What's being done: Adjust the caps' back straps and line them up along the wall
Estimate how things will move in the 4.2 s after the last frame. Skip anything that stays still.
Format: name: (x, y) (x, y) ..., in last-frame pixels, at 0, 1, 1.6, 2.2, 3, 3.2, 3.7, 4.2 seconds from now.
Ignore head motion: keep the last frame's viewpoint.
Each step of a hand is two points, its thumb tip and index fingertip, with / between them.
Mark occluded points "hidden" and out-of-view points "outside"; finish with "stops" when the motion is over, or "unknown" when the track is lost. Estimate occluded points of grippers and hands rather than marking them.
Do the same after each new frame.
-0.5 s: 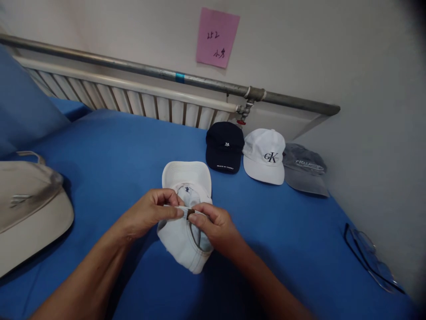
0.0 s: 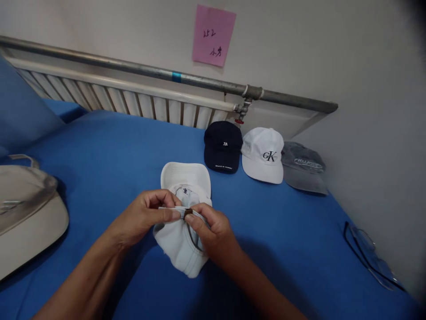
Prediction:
white cap with polo player logo: (184, 215) (187, 220) (197, 216) (189, 217) (184, 219) stops
left hand: (180, 214)/(169, 214) (186, 237)/(187, 233) (180, 234)/(196, 217) (186, 235)/(195, 221) (180, 237)/(199, 232) (186, 222)/(196, 233) (186, 229)/(195, 209) (194, 236)/(198, 212)
right hand: (188, 216)/(188, 222) (196, 216)/(199, 215) (231, 218)/(229, 212) (200, 236)/(196, 227) (201, 245)/(200, 248) (199, 245)/(198, 248) (199, 232)/(198, 237) (202, 233)/(203, 240)

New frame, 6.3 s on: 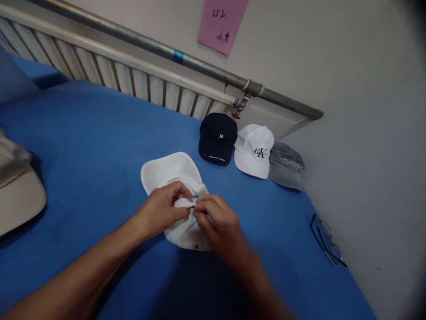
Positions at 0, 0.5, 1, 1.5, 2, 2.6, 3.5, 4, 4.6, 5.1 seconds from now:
white cap with polo player logo: (178, 198) (182, 198) (185, 199) (186, 204) (184, 202) stops
left hand: (189, 209)/(191, 198) (192, 212)/(192, 201) (192, 205)/(198, 203) (195, 217)/(193, 217) (196, 221)/(184, 224) (189, 223)/(189, 221) (185, 229)/(198, 213) (184, 220)/(191, 201) (189, 202)/(185, 191) (195, 203)/(189, 196)
right hand: (200, 211)/(194, 213) (200, 213)/(197, 205) (205, 212)/(204, 210) (203, 220)/(206, 221) (197, 217)/(200, 221) (195, 218)/(194, 220) (194, 224)/(188, 220) (195, 220)/(194, 220) (197, 213)/(201, 218) (199, 211)/(203, 214)

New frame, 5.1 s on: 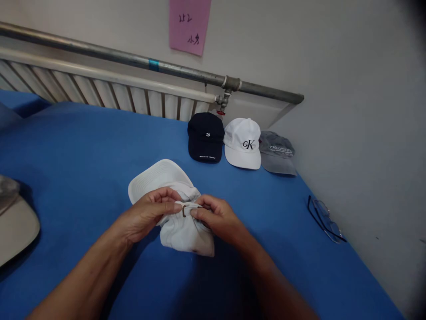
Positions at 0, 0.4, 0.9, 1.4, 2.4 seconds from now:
white cap with polo player logo: (173, 206) (173, 208) (172, 215) stops
left hand: (184, 205)/(179, 199) (184, 210)/(177, 206) (179, 220)/(176, 217) (178, 214)/(173, 211) (179, 224)/(180, 225)
right hand: (191, 211)/(195, 214) (188, 218)/(192, 218) (183, 232)/(189, 235) (187, 227)/(192, 232) (188, 227)/(193, 230)

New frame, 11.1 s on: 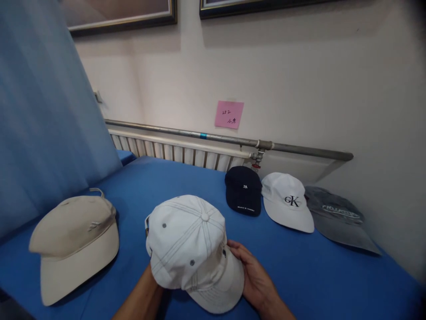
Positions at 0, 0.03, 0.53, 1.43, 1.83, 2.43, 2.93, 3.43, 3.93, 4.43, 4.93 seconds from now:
white cap with polo player logo: (194, 252) (195, 251) (188, 250) (208, 226) (211, 241) (211, 252) (202, 235) (224, 219) (223, 219) (220, 221) (220, 221)
right hand: (230, 248)/(230, 243) (230, 248)/(231, 242) (230, 251)/(231, 246) (242, 247)/(241, 237) (243, 234)/(233, 228) (241, 244)/(236, 232) (228, 255)/(221, 243) (244, 241)/(235, 230) (240, 240)/(233, 228) (233, 233)/(229, 226) (231, 235)/(229, 225)

